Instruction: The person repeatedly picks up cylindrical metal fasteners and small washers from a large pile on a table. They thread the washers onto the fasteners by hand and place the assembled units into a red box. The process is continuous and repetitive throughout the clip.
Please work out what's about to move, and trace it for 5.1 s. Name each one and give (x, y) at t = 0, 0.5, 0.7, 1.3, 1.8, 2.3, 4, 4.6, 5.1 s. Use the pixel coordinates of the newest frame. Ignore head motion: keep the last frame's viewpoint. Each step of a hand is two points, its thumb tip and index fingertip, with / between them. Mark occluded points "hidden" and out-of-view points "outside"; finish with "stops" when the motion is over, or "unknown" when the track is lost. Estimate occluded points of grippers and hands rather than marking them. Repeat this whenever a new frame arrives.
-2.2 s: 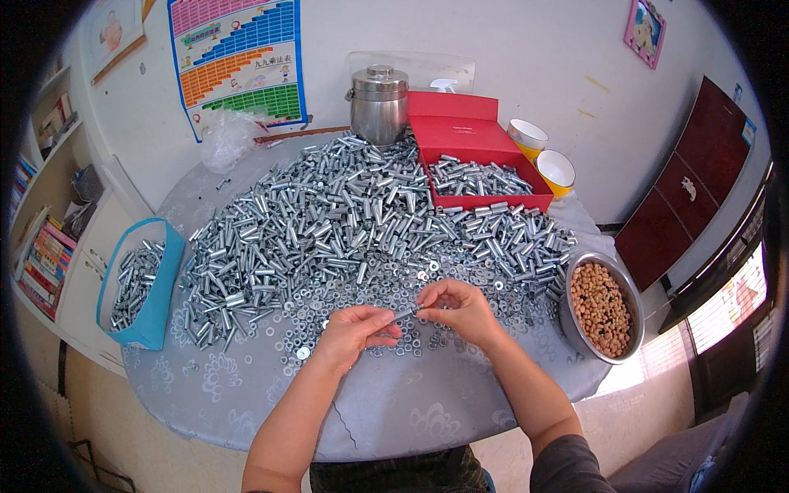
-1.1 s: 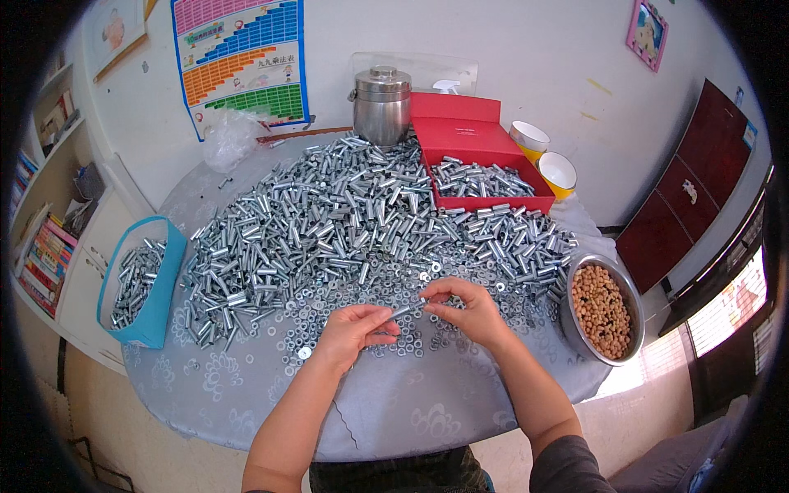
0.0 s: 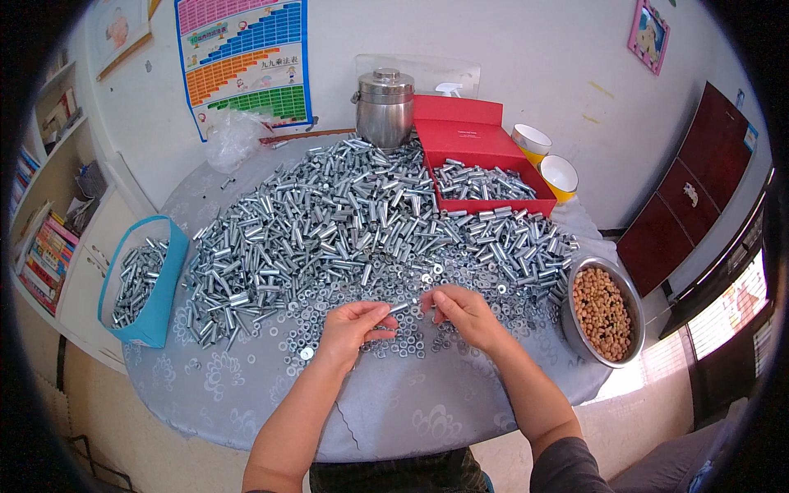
silver sleeve anchor bolt: (398, 307) (407, 313) (417, 288) hidden hidden hidden hidden hidden hidden
silver sleeve anchor bolt: hidden hidden hidden hidden hidden hidden (411, 318) (384, 295) (397, 307)
left hand: (383, 308)/(388, 308) (394, 314)/(397, 308) (390, 308)/(390, 292) (363, 293)/(367, 285) (351, 289)/(356, 283) (369, 297)/(369, 288) (399, 317)/(404, 305) (368, 295)/(376, 294) (383, 303)/(389, 305)
right hand: (438, 296)/(423, 306) (422, 306)/(415, 309) (436, 277)/(430, 284) (476, 230)/(470, 221) (452, 250)/(452, 241) (432, 267)/(430, 262) (410, 326)/(403, 301) (425, 316)/(423, 310) (422, 306)/(422, 304)

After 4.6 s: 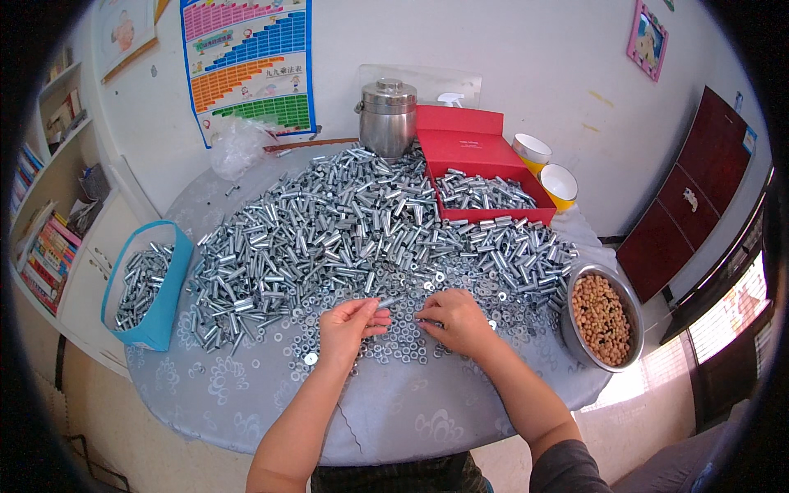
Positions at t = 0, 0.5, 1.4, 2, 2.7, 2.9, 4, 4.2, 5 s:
silver sleeve anchor bolt: (387, 302) (400, 314) (403, 319) (398, 306) (396, 307) (396, 308) (394, 308) (397, 309) (401, 315)
left hand: (372, 302)/(379, 301) (386, 310)/(392, 312) (388, 314)/(397, 321) (385, 311)/(395, 306) (381, 310)/(391, 307) (383, 310)/(391, 307) (379, 310)/(389, 308) (382, 311)/(391, 309) (386, 314)/(393, 315)
right hand: (426, 323)/(425, 317) (425, 313)/(424, 311) (423, 314)/(420, 300) (430, 304)/(428, 301) (428, 326)/(430, 320) (425, 328)/(428, 322) (424, 324)/(420, 316) (421, 326)/(420, 317) (423, 321)/(422, 308)

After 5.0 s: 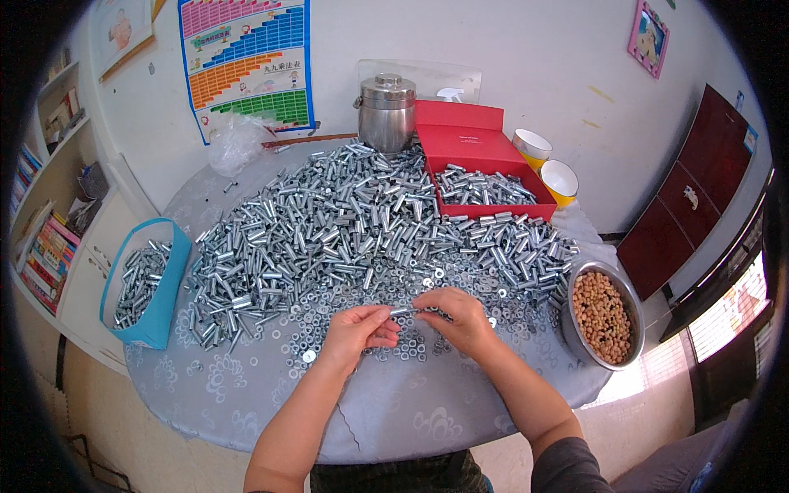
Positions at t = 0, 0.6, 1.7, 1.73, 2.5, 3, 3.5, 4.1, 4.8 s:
silver sleeve anchor bolt: (399, 312) (399, 311) (401, 320) (401, 320) (395, 308) (400, 313) (394, 310) (483, 217) hidden
left hand: (385, 311)/(391, 312) (385, 310)/(392, 314) (385, 313)/(396, 325) (385, 313)/(396, 325) (379, 305)/(389, 316) (385, 307)/(393, 319) (380, 304)/(388, 315) (372, 295)/(381, 292) (371, 299)/(378, 296)
right hand: (422, 318)/(421, 305) (423, 318)/(422, 302) (424, 324)/(419, 309) (424, 325)/(419, 310) (436, 296)/(417, 296) (431, 301)/(423, 308) (431, 299)/(418, 306) (492, 222)/(487, 220) (492, 264)/(482, 258)

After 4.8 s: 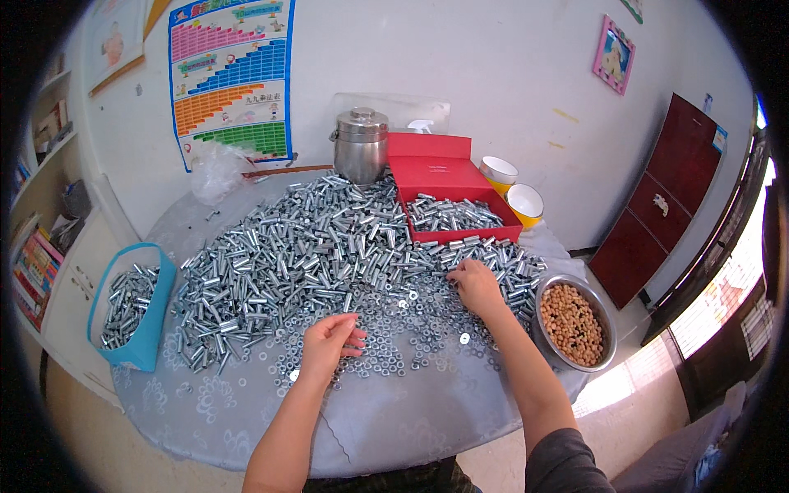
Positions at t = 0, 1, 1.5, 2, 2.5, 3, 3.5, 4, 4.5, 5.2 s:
silver metal sleeve: hidden (394, 329) (419, 313) (396, 336) (376, 326) (378, 327) (391, 337) (393, 340) (392, 337) (388, 336)
left hand: (351, 321)/(357, 318) (386, 343)/(385, 330) (361, 327)/(364, 327) (379, 335)/(384, 338) (362, 330)/(366, 329) (365, 331)/(367, 330) (377, 339)/(380, 339) (378, 342)/(382, 343) (373, 338)/(379, 340) (372, 336)/(377, 338)
right hand: (463, 285)/(453, 279) (394, 342)/(388, 332) (418, 319)/(410, 310) (397, 344)/(391, 328) (446, 345)/(439, 327) (441, 362)/(442, 350) (420, 329)/(421, 328) (415, 331)/(411, 328) (410, 336)/(403, 323) (428, 335)/(425, 329)

